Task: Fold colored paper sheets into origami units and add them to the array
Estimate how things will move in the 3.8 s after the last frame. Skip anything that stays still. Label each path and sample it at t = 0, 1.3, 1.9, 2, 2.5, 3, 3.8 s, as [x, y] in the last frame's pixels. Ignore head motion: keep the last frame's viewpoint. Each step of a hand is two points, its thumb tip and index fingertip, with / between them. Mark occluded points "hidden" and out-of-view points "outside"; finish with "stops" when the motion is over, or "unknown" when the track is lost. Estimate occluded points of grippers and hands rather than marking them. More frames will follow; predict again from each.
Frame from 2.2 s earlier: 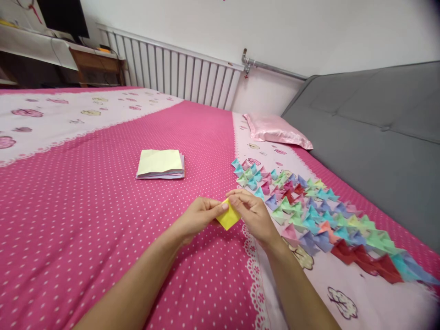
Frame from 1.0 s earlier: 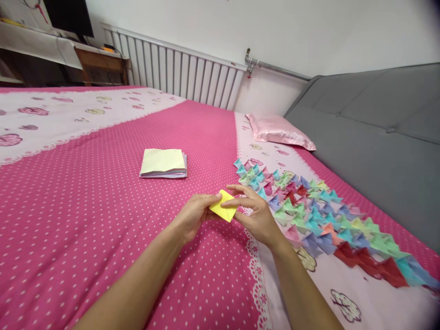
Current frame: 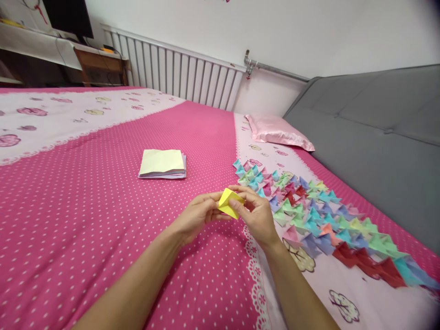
yellow origami paper: [230, 203] [232, 203] [229, 203] [229, 203] [236, 220] [230, 206] [226, 214]
left hand: [224, 208]/[238, 197] [232, 201]/[239, 201] [230, 198]/[232, 205] [229, 197]/[234, 205] [236, 212]/[240, 225] [228, 201]/[233, 203] [222, 199]/[225, 212]
right hand: [232, 200]/[228, 201] [236, 196]/[242, 187] [238, 199]/[238, 190] [239, 199]/[237, 191] [235, 207]/[234, 209] [239, 200]/[239, 202] [234, 208]/[236, 207]

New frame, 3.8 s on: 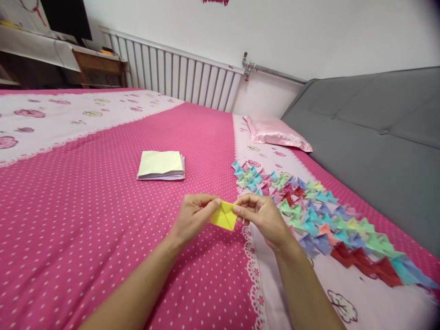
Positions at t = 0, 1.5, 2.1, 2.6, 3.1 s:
yellow origami paper: [225, 215] [227, 194] [228, 194] [230, 203] [230, 205]
left hand: [221, 200]/[224, 213] [228, 199]/[229, 198] [226, 198]/[228, 187] [227, 201]/[232, 194] [231, 207]/[231, 200]
right hand: [233, 209]/[235, 208] [232, 199]/[230, 198] [232, 199]/[236, 199] [231, 199]/[231, 200] [229, 201]/[229, 201]

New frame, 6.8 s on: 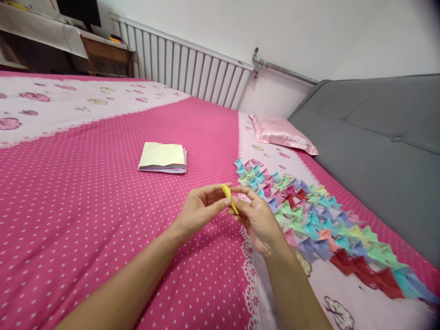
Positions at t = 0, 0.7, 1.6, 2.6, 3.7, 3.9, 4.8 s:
yellow origami paper: [229, 197] [229, 197] [228, 203] [231, 199] [230, 199] [229, 199] [221, 203]
left hand: [233, 202]/[234, 187] [234, 204]/[240, 191] [230, 208]/[233, 185] [236, 208]/[231, 213] [235, 207]/[231, 209] [236, 208]/[234, 204] [227, 204]/[227, 206]
right hand: [232, 197]/[233, 191] [229, 208]/[230, 193] [233, 209]/[228, 196] [235, 199]/[231, 197] [238, 199]/[235, 194] [237, 200]/[234, 197] [229, 203]/[229, 203]

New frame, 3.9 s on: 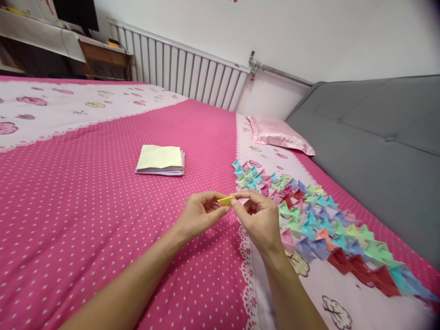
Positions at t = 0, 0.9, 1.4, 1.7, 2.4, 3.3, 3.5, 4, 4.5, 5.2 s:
yellow origami paper: [226, 201] [218, 205] [217, 206] [219, 207] [221, 206] [221, 199] [218, 198] [217, 197] [222, 204] [226, 207]
left hand: [232, 209]/[231, 205] [224, 205]/[224, 207] [224, 208]/[224, 210] [224, 210]/[227, 210] [220, 207]/[221, 203] [207, 195]/[213, 189] [208, 194]/[213, 189] [206, 194]/[212, 190] [210, 199]/[217, 195] [213, 203]/[222, 197]
right hand: [234, 201]/[230, 199] [226, 204]/[226, 205] [226, 204]/[226, 207] [228, 205]/[228, 208] [232, 203]/[231, 201] [241, 200]/[239, 200] [240, 201]/[232, 201] [226, 212]/[217, 200] [236, 212]/[227, 195] [228, 211]/[224, 207]

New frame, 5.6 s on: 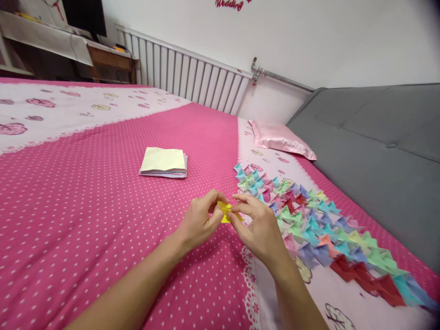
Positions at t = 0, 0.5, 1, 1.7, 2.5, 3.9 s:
yellow origami paper: [225, 212] [227, 217] [227, 221] [224, 221] [223, 210] [225, 215]
left hand: [218, 208]/[227, 205] [219, 210]/[228, 210] [219, 212]/[230, 214] [218, 210]/[228, 211] [219, 210]/[227, 211] [233, 208]/[232, 209]
right hand: [234, 214]/[226, 212] [234, 220]/[224, 210] [235, 223]/[224, 218] [231, 223]/[223, 219] [229, 216]/[221, 208] [235, 223]/[222, 213]

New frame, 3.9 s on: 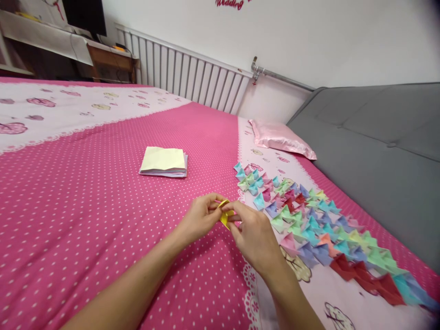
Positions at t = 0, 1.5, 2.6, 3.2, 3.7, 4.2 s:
yellow origami paper: [225, 214] [225, 213] [219, 207] [233, 190] [224, 164] [222, 162]
left hand: [233, 207]/[231, 208] [227, 214]/[230, 210] [221, 208]/[225, 210] [220, 204]/[219, 204] [211, 201]/[212, 199] [210, 202]/[213, 201]
right hand: [234, 222]/[222, 212] [236, 214]/[222, 205] [226, 218]/[222, 219] [241, 199]/[236, 199] [232, 169]/[230, 169] [229, 165]/[229, 165]

